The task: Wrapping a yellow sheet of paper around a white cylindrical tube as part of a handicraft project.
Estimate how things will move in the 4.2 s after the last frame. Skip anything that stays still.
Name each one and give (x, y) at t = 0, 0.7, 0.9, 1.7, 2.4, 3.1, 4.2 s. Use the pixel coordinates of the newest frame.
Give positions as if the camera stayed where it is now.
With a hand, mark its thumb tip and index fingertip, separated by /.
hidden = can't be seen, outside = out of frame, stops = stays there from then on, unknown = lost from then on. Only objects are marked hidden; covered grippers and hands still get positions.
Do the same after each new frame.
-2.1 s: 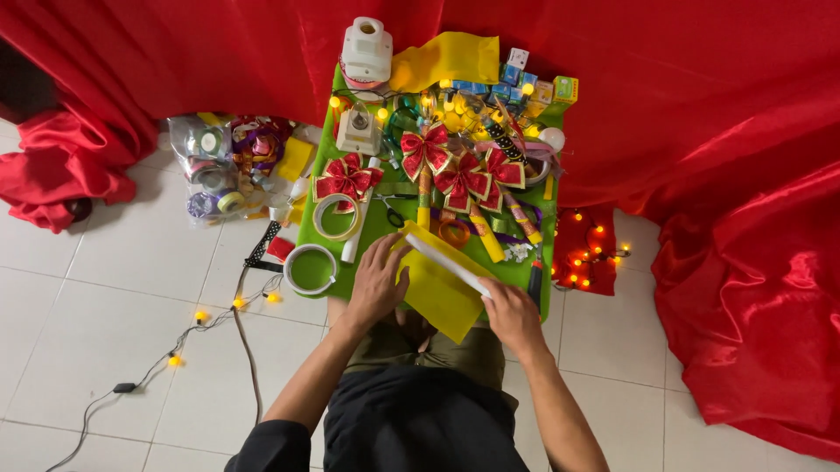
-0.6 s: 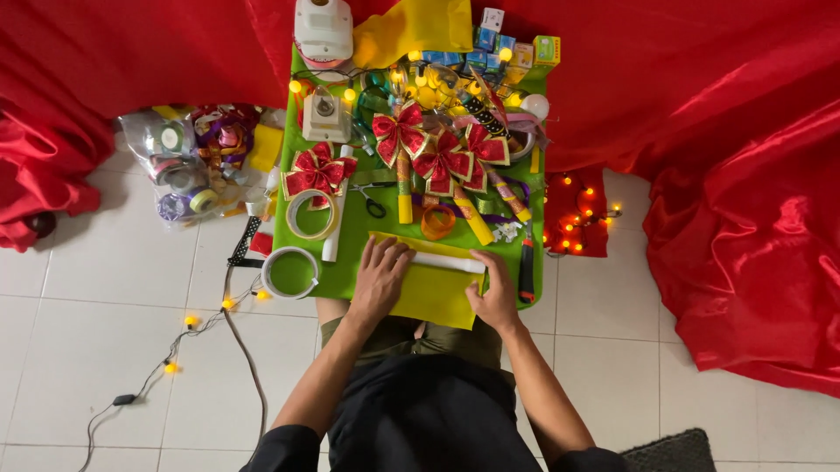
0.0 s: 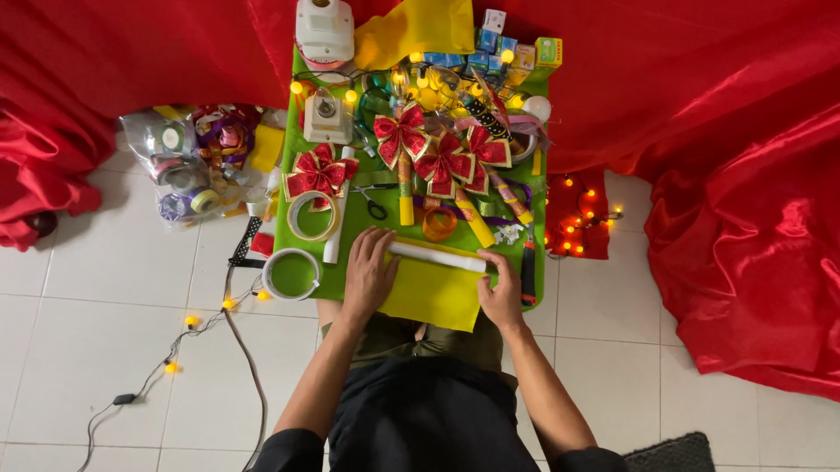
right hand: (488, 276)/(479, 251) (463, 260)/(459, 254) (452, 273)/(452, 271) (505, 248)/(501, 247) (523, 241)/(523, 238) (460, 268)/(457, 252) (443, 260)/(444, 248)

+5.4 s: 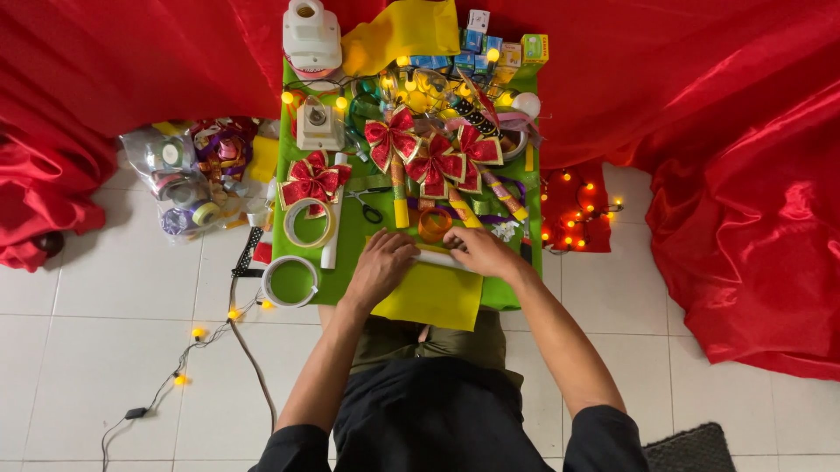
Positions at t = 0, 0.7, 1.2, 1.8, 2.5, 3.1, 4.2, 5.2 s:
yellow paper sheet: (428, 287) (427, 288) (426, 288) (425, 288) (423, 289) (426, 278) (443, 254) (477, 301)
white cylindrical tube: (434, 258) (431, 258) (431, 258) (427, 257) (424, 257) hidden (402, 242) (455, 288)
left hand: (414, 260)/(415, 255) (411, 261)/(412, 257) (411, 261)/(414, 254) (408, 261)/(417, 243) (412, 258)/(421, 252) (419, 258)/(423, 251) (402, 262)/(401, 252) (433, 315)/(445, 289)
right hand: (455, 251)/(447, 243) (444, 250)/(438, 242) (442, 248)/(436, 242) (443, 253)/(437, 245) (434, 264)/(432, 255) (443, 259)/(458, 225) (465, 268)/(437, 278) (543, 260)/(517, 236)

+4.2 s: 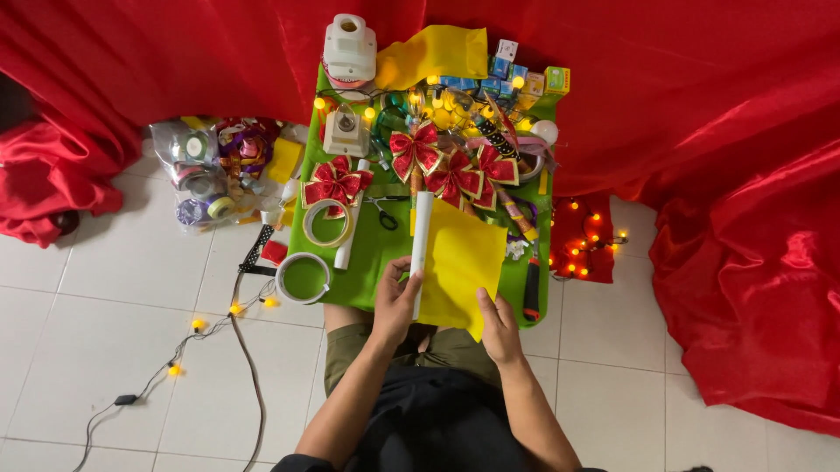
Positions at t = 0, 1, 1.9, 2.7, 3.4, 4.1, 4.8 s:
yellow paper sheet: (461, 266) (490, 316) (511, 314) (496, 313) (474, 300) (477, 299) (470, 300)
white cylindrical tube: (420, 252) (472, 301) (482, 292) (470, 287) (445, 276) stops
left hand: (418, 271)/(417, 262) (448, 326)/(462, 300) (469, 325)/(468, 297) (451, 329)/(456, 300) (436, 307)/(433, 282) (441, 306)/(438, 280) (425, 311)/(439, 310)
right hand: (484, 282)/(454, 290) (556, 282)/(532, 257) (563, 263)/(517, 237) (543, 254)/(496, 230) (490, 301)/(482, 296) stops

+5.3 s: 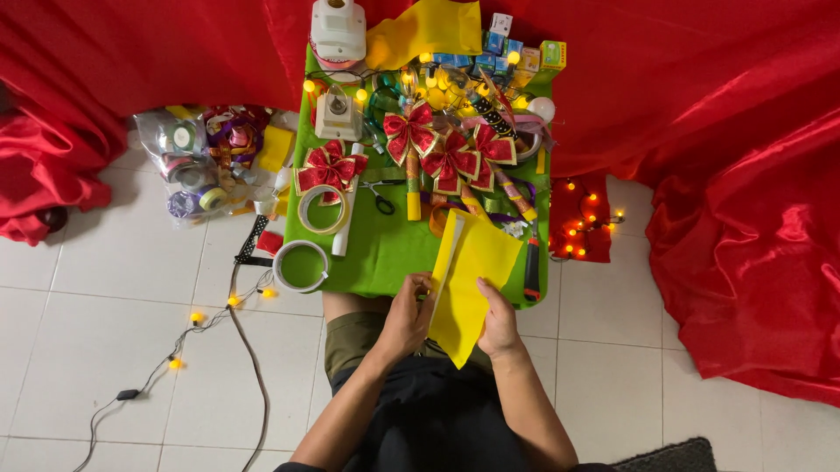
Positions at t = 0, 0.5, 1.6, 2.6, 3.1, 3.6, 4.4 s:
yellow paper sheet: (469, 279) (465, 280) (464, 287) (457, 291) (446, 280) (425, 257) (419, 282)
left hand: (429, 291)/(430, 290) (441, 298)/(433, 279) (454, 307)/(444, 282) (455, 305)/(449, 283) (448, 293)/(437, 275) (440, 273)/(424, 255) (425, 284)/(422, 267)
right hand: (484, 282)/(475, 274) (474, 281)/(464, 269) (470, 281)/(451, 252) (453, 284)/(451, 256) (460, 287)/(455, 257) (433, 314)/(448, 276) (456, 324)/(448, 305)

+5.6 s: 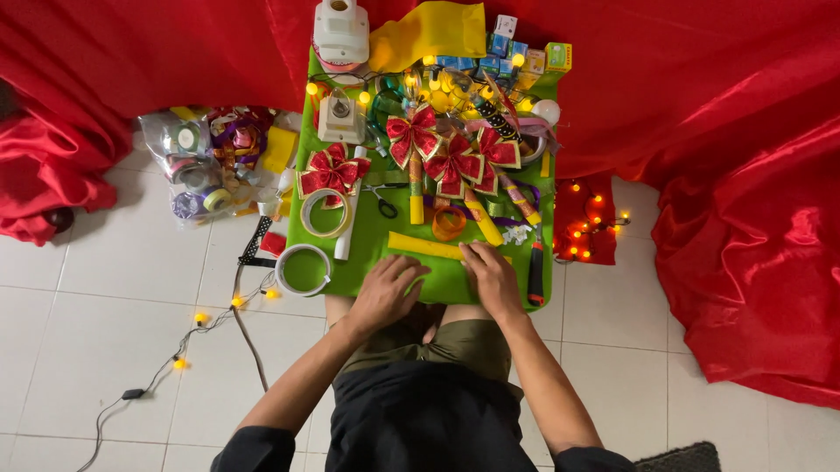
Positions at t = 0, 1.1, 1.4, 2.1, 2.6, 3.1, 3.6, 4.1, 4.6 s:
yellow paper sheet: (446, 250) (443, 256) (434, 253) (426, 305) (435, 308) (441, 304) (440, 303) (442, 301) (442, 296)
white cylindrical tube: hidden hidden hidden hidden hidden (418, 301) (412, 290) (416, 283) (416, 273)
left hand: (423, 280)/(428, 270) (424, 259)/(423, 264) (416, 278)/(414, 273) (410, 276)/(423, 268) (422, 282)/(423, 268) (419, 282)/(420, 266) (407, 278)/(404, 258) (413, 274)/(405, 256) (420, 269)/(423, 267)
right hand: (465, 261)/(461, 244) (449, 264)/(444, 249) (439, 263)/(443, 247) (430, 285)/(432, 284) (449, 283)/(447, 295) (461, 285)/(457, 293) stops

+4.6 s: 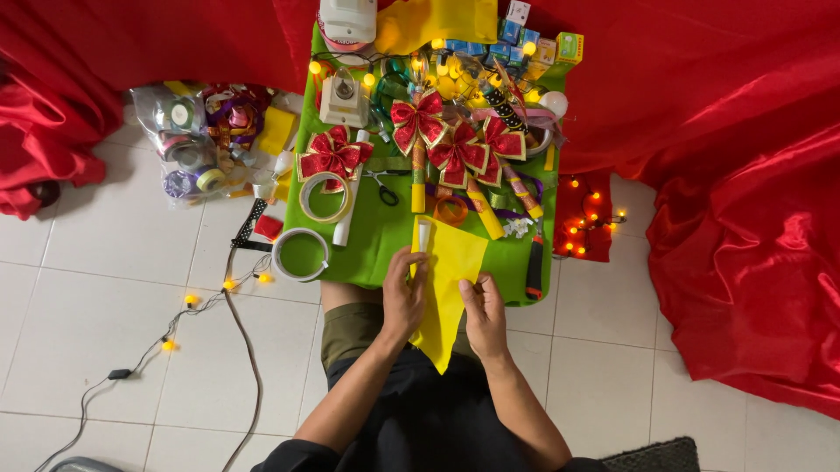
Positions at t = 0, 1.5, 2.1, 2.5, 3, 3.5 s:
yellow paper sheet: (445, 290) (445, 300) (419, 276) (414, 270) (433, 267) (434, 278)
left hand: (423, 261)/(427, 259) (439, 287)/(435, 259) (424, 266)/(408, 248) (423, 260)/(405, 247) (428, 267)/(420, 243) (422, 280)/(414, 254)
right hand: (465, 280)/(456, 284) (460, 295)/(451, 293) (445, 288)/(441, 313) (427, 305)/(440, 282) (431, 307)/(446, 281) (438, 320)/(439, 295)

